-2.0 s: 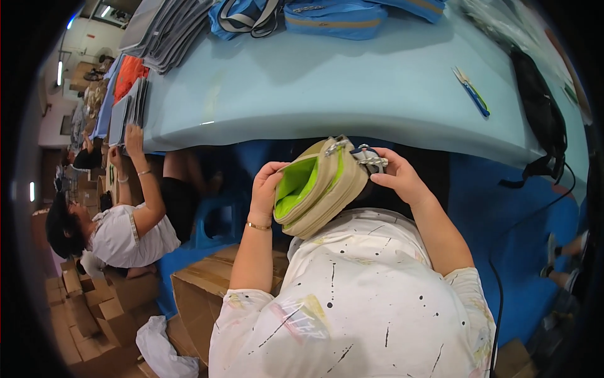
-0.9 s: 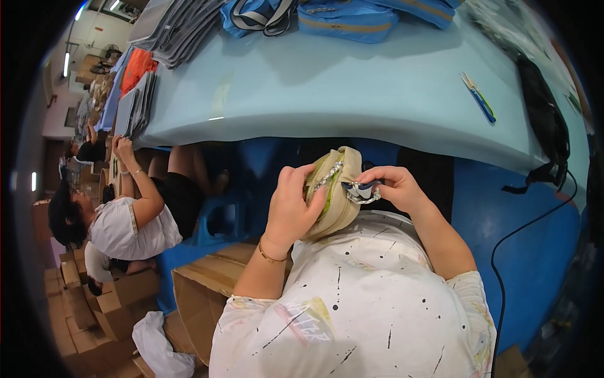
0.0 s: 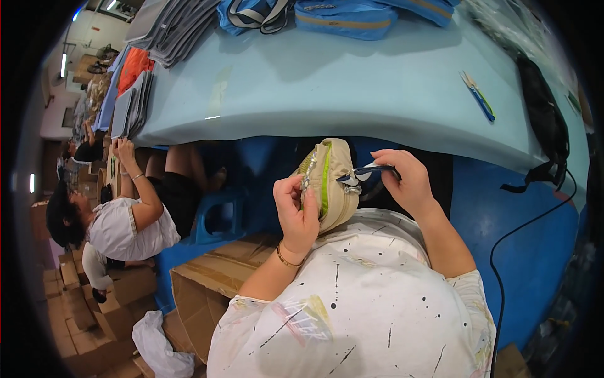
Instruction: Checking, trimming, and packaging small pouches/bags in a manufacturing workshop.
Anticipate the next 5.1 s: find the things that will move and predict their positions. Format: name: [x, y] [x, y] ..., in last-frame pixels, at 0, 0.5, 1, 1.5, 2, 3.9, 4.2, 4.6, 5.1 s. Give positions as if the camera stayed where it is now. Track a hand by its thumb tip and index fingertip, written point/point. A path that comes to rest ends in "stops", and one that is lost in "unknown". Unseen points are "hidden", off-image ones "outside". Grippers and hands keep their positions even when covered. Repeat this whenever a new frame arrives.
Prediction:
beige and lime green pouch with striped strap: [328, 185] [311, 170] [319, 167] [328, 172] [329, 174] [352, 179] [356, 184] [357, 191] [356, 195]
left hand: [310, 192]/[301, 177] [300, 200]/[295, 194] [340, 206]/[322, 192] [318, 176]/[301, 166] [335, 162]/[320, 148] [309, 138]/[317, 133] [316, 144]/[319, 145] [303, 156]/[316, 165] [324, 167]/[320, 167]
right hand: [387, 172]/[381, 162] [368, 198]/[354, 170] [360, 201]/[354, 168] [368, 206]/[359, 175] [373, 191]/[373, 169] [387, 148]/[368, 155] [392, 138]/[385, 151] [395, 134]/[390, 147] [392, 142]/[380, 156]

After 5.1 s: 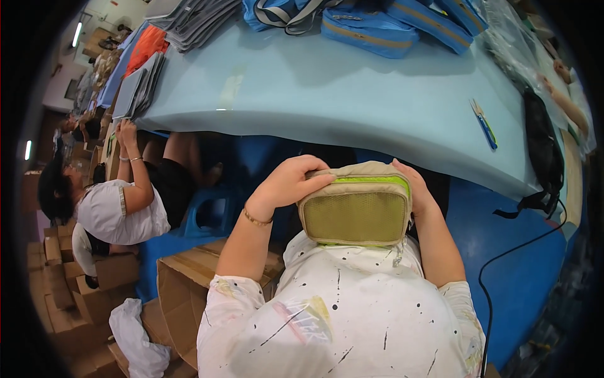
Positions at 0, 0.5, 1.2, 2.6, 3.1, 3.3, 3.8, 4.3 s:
beige and lime green pouch with striped strap: [356, 205] [330, 173] [265, 149] [273, 122] [280, 113] [297, 107] [307, 93] [318, 94]
left hand: [329, 174]/[325, 174] [276, 134]/[304, 131] [219, 147]/[241, 130] [219, 144]/[236, 126] [229, 139]/[245, 121] [246, 130]/[261, 111] [265, 109]/[265, 97] [321, 192]/[322, 167]
right hand: [396, 158]/[383, 171] [405, 157]/[382, 160] [471, 177]/[467, 153] [478, 152]/[473, 130] [403, 181]/[402, 150] [364, 167]/[368, 141] [385, 146]/[383, 146] [411, 125]/[410, 125]

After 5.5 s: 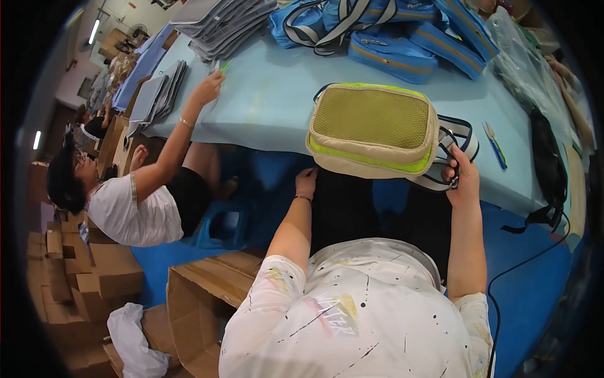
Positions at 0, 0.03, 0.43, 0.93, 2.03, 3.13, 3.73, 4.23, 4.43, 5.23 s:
beige and lime green pouch with striped strap: [373, 129] [373, 130] [377, 128] [388, 132] [395, 131] [358, 155] [337, 187] [377, 194] [406, 233] [318, 219]
left hand: [310, 169]/[310, 171] [311, 168]/[311, 170] [309, 166]/[306, 162] [274, 189]/[271, 192] [271, 177]/[266, 180] [292, 148]/[311, 139] [288, 188]/[281, 168] [300, 182]/[291, 160] [404, 215]/[395, 119] [247, 183]/[242, 176]
right hand: [455, 144]/[453, 149] [456, 144]/[454, 149] [458, 136]/[458, 143] [467, 144]/[466, 152] [469, 142]/[468, 150] [430, 187]/[428, 183] [517, 189]/[516, 158] [516, 181]/[530, 120] [452, 252]/[442, 191] [506, 201]/[508, 159]

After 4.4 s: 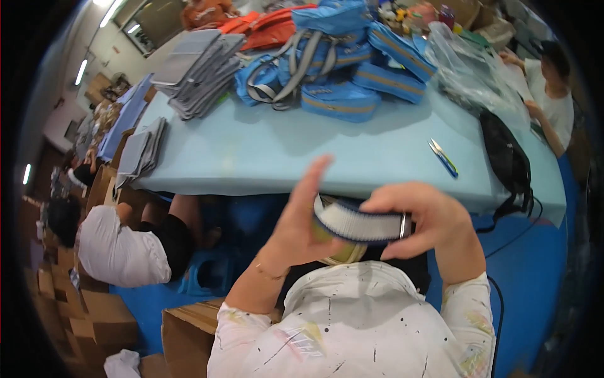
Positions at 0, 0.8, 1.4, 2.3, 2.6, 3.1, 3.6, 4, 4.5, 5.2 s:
beige and lime green pouch with striped strap: [340, 248] [284, 251] [345, 215] [365, 191] [383, 207] [385, 211] [376, 204] [372, 203] [368, 185] [381, 190]
left hand: [348, 237]/[323, 165] [227, 228]/[223, 223] [262, 214]/[271, 213] [270, 190]/[280, 190] [317, 196]/[327, 193] [353, 194]/[367, 179] [363, 194]/[369, 189] [351, 188]/[358, 169] [370, 158]/[391, 144] [372, 132]/[386, 130]
right hand: [388, 258]/[361, 211] [450, 207]/[446, 170] [531, 155]/[524, 135] [520, 136]/[509, 117] [388, 154]/[388, 127] [373, 199]/[364, 162] [372, 200]/[362, 164] [382, 197]/[365, 164] [413, 114]/[410, 99] [413, 130]/[413, 123]

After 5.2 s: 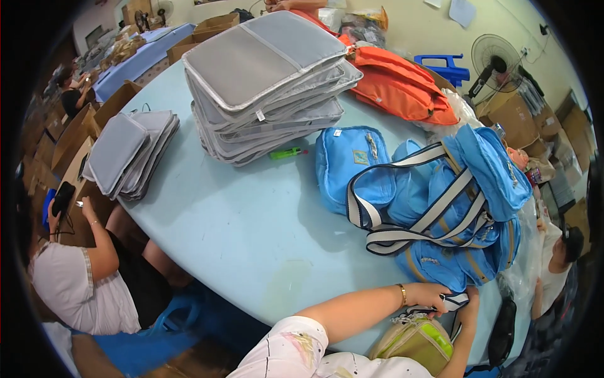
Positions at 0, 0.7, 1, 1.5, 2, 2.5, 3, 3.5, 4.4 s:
beige and lime green pouch with striped strap: [413, 348] [408, 344] [412, 357] outside outside outside outside [386, 374] [380, 369]
left hand: [444, 312]/[450, 306] [442, 289]/[446, 288] [440, 302]/[441, 297] [388, 360]/[393, 356] [374, 371]/[374, 370] outside/[378, 366] outside/[386, 364] outside outside
right hand: [460, 296]/[464, 290] [459, 314]/[469, 301] [453, 326]/[462, 307] [441, 367]/[446, 349] [414, 377]/[415, 367] outside/[413, 363] outside/[407, 371] outside outside

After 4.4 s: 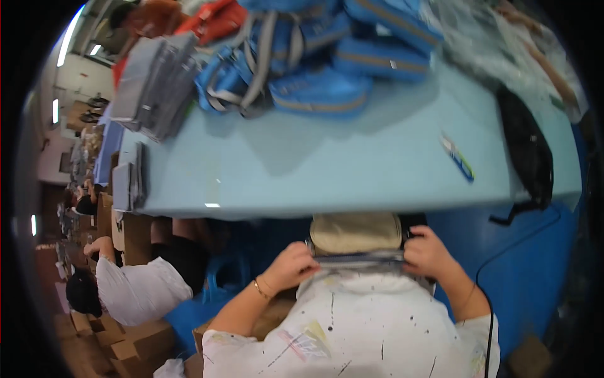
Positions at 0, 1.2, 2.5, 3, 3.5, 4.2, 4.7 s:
beige and lime green pouch with striped strap: [356, 234] [365, 260] [366, 258] [387, 182] [373, 162] [368, 162] [356, 156]
blue pouch with tan zipper: outside outside outside outside outside [298, 27] outside
left hand: [319, 271]/[315, 266] [302, 286]/[327, 255] [344, 278]/[349, 270] outside outside [303, 65]/[301, 45] outside
right hand: [406, 262]/[414, 257] [391, 227]/[391, 224] [391, 276]/[397, 265] [488, 120]/[459, 132] [406, 145]/[396, 152] [398, 157]/[392, 162] [406, 157]/[399, 164]

